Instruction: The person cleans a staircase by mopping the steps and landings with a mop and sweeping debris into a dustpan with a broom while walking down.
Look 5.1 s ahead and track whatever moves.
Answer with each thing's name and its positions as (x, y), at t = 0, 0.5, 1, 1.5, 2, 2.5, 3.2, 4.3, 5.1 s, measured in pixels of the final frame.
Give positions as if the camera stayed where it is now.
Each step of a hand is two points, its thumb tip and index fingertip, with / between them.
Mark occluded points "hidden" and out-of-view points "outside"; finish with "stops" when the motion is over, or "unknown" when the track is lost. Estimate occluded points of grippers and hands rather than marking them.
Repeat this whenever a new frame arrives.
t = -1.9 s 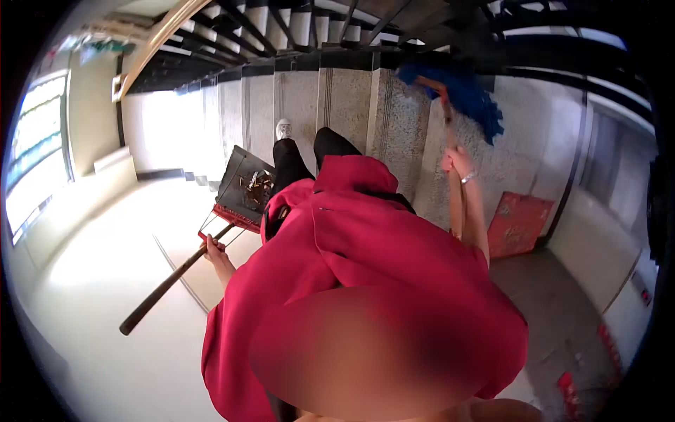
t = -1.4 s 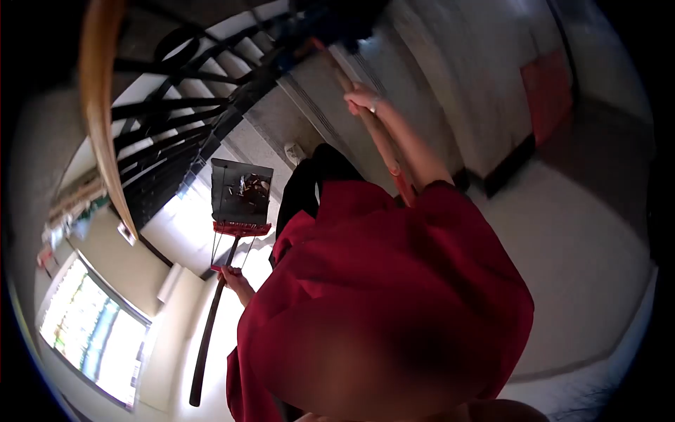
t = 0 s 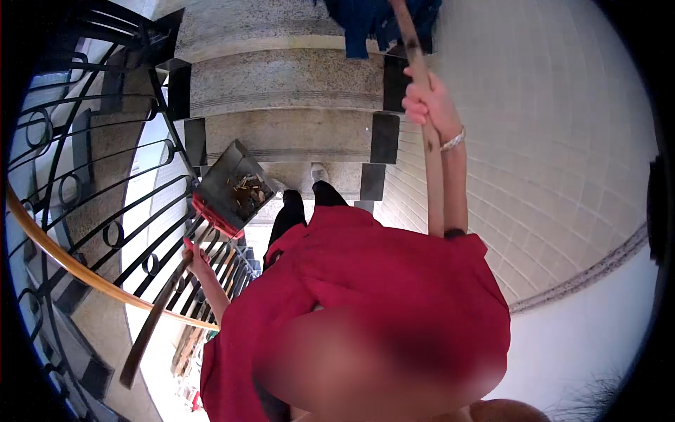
blue mop with wooden handle: (401, 16) (399, 92) (348, 124) (331, 94) (404, 102) (282, 116) (315, 156) (352, 173) (351, 176)
red broom with wooden handle: (194, 248) (207, 214) (232, 194) (222, 202) (209, 278) (217, 289) (197, 250) (193, 198) (314, 167)
dark metal dustpan with red grip: (236, 186) (261, 170) (286, 155) (263, 169) (239, 225) (236, 245) (240, 207) (253, 184) (259, 191)
left hand: (196, 243)/(191, 248) (216, 213)/(210, 215) (247, 188)/(241, 188) (234, 197)/(228, 196) (217, 274)/(211, 277) (225, 286)/(222, 289) (202, 244)/(197, 249) (203, 193)/(201, 195) (235, 202)/(228, 191)
right hand: (409, 88)/(406, 73) (408, 147)/(407, 145) (358, 174)/(365, 174) (358, 194)/(354, 181) (393, 171)/(402, 177) (290, 176)/(299, 176) (324, 198)/(327, 193) (354, 204)/(352, 191) (329, 171)/(304, 157)

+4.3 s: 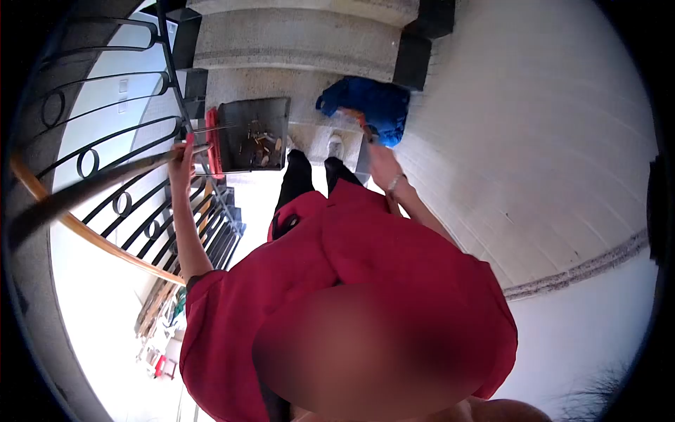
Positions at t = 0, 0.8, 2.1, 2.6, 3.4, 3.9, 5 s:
red broom with wooden handle: (179, 154) (329, 119) (381, 108) (315, 128) (384, 108) (286, 168) (279, 180)
dark metal dustpan with red grip: (252, 134) (257, 144) (260, 116) (257, 122) (247, 128) (216, 185) (230, 230)
left hand: (191, 147)/(190, 149) (228, 158)/(219, 145) (233, 138)/(228, 135) (229, 132)/(225, 128) (218, 149)/(214, 145) (208, 207)/(204, 203) (244, 240)/(241, 238)
right hand: (371, 162)/(370, 147) (349, 126)/(317, 105) (409, 179)/(411, 154) (369, 204)/(365, 173) (408, 159)/(407, 128) (355, 218)/(345, 193) (320, 201)/(306, 191)

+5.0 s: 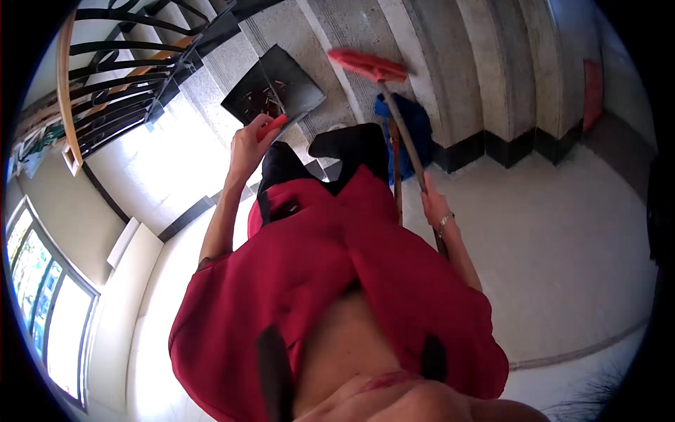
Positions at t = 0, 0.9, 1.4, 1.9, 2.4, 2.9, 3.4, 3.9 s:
blue mop with wooden handle: (397, 135) (397, 135) (397, 135) (397, 135) (397, 135) (397, 135) (397, 135) (391, 149)
red broom with wooden handle: (399, 121) (365, 171) (318, 162) (375, 216) (476, 147) (432, 176) (498, 204) (215, 119)
dark metal dustpan with red grip: (272, 93) (271, 120) (296, 137) (312, 176) (365, 185) (409, 123) (418, 161) (309, 155)
left hand: (277, 130)/(271, 123) (288, 146)/(283, 139) (289, 163)/(284, 126) (319, 172)/(323, 157) (377, 134)/(369, 121) (417, 90)/(412, 79) (437, 108)/(470, 76) (253, 129)/(244, 129)
right hand: (423, 190)/(428, 168) (365, 255)/(378, 232) (365, 250)/(371, 222) (390, 230)/(390, 217) (456, 200)/(466, 191) (420, 252)/(429, 233) (490, 225)/(499, 211) (394, 222)/(393, 218)

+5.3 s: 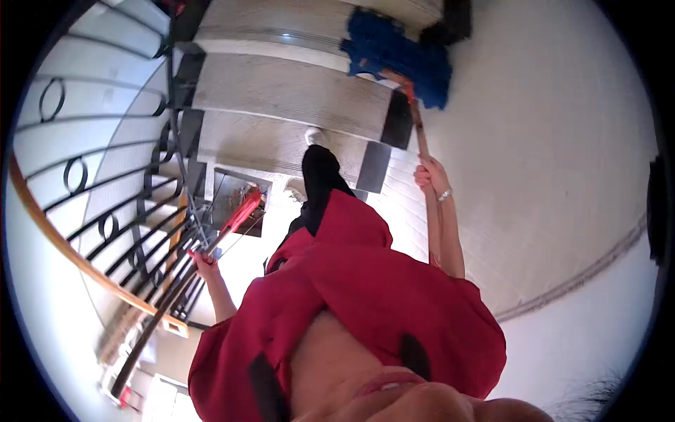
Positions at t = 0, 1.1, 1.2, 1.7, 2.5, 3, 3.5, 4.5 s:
blue mop with wooden handle: (408, 90) (279, 61) (319, 62) (368, 147) (199, 135) (326, 107) (337, 174) (227, 147)
red broom with wooden handle: (206, 253) (209, 279) (209, 278) (205, 287) (234, 315) (230, 302) (230, 310) (206, 301)
dark metal dustpan with red grip: (238, 200) (231, 229) (232, 229) (214, 236) (243, 268) (234, 258) (236, 266) (219, 260)
left hand: (197, 253)/(199, 256) (194, 283)/(199, 286) (195, 279)/(200, 281) (202, 285)/(204, 288) (225, 315)/(229, 317) (219, 306)/(225, 308) (222, 309)/(227, 311) (196, 302)/(202, 304)
right hand: (421, 156)/(419, 155) (262, 89)/(263, 84) (297, 100)/(297, 97) (364, 211)/(366, 211) (212, 170)/(215, 167) (317, 210)/(312, 201) (334, 230)/(335, 232) (247, 225)/(249, 223)

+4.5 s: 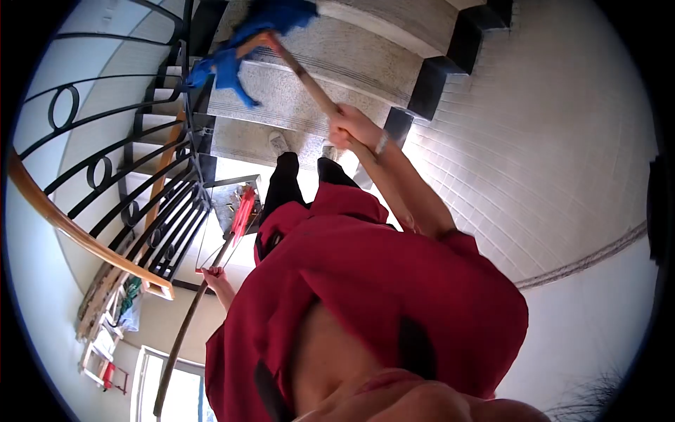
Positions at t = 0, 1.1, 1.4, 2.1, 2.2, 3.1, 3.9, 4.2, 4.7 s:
blue mop with wooden handle: (272, 42) (541, 30) (484, 12) (400, 144) (390, 141) (227, 101) (356, 187) (346, 180) (292, 199)
red broom with wooden handle: (214, 266) (199, 261) (208, 264) (224, 292) (231, 298) (238, 303) (215, 289) (213, 288) (213, 269)
dark metal dustpan with red grip: (234, 205) (228, 200) (235, 213) (251, 215) (250, 218) (251, 241) (232, 229) (239, 237) (236, 236)
left hand: (199, 268)/(208, 271) (174, 264)/(182, 268) (182, 271)/(190, 273) (215, 286)/(221, 290) (223, 290)/(228, 293) (223, 305)/(231, 309) (204, 290)/(210, 295) (208, 284)/(209, 286) (217, 265)/(213, 267)
right hand: (331, 124)/(332, 121) (523, 70)/(522, 68) (473, 75)/(472, 78) (430, 192)/(433, 193) (424, 186)/(428, 186) (297, 138)/(297, 129) (379, 242)/(381, 238) (360, 216)/(366, 219) (315, 243)/(318, 241)

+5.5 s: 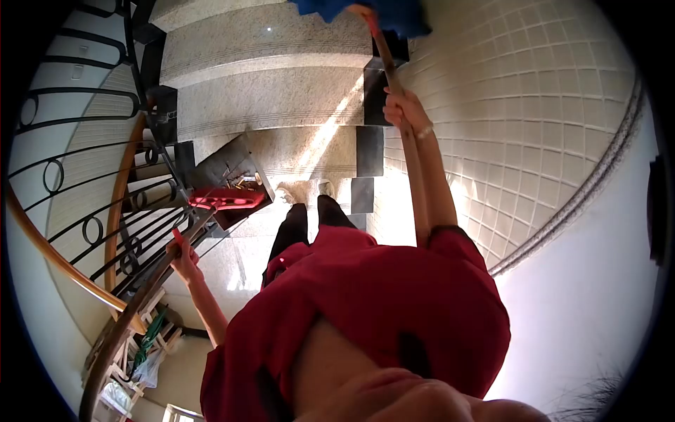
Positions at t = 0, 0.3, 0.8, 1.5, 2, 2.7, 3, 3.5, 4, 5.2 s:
blue mop with wooden handle: (372, 23) (365, 73) (356, 140) (345, 172) (245, 212) (224, 182) (263, 174) (353, 197) (336, 195) (266, 195)
red broom with wooden handle: (185, 241) (187, 245) (196, 251) (231, 303) (246, 292) (251, 319) (243, 310) (238, 315) (255, 327) (236, 323)
dark metal dustpan with red grip: (230, 179) (243, 190) (244, 201) (241, 238) (249, 248) (251, 256) (251, 254) (249, 268) (253, 277) (247, 281)
left hand: (186, 239)/(180, 243) (189, 243)/(184, 248) (203, 249)/(197, 252) (240, 292)/(234, 293) (254, 282)/(249, 282) (256, 313)/(253, 316) (245, 307)/(242, 310) (238, 314)/(235, 317) (257, 324)/(255, 327) (235, 320)/(234, 323)
right hand: (389, 98)/(390, 96) (382, 147)/(382, 149) (387, 213)/(382, 208) (371, 195)/(380, 195) (293, 221)/(297, 216) (264, 196)/(265, 190) (316, 212)/(316, 206) (373, 240)/(369, 238) (362, 215)/(367, 215) (333, 255)/(328, 240)

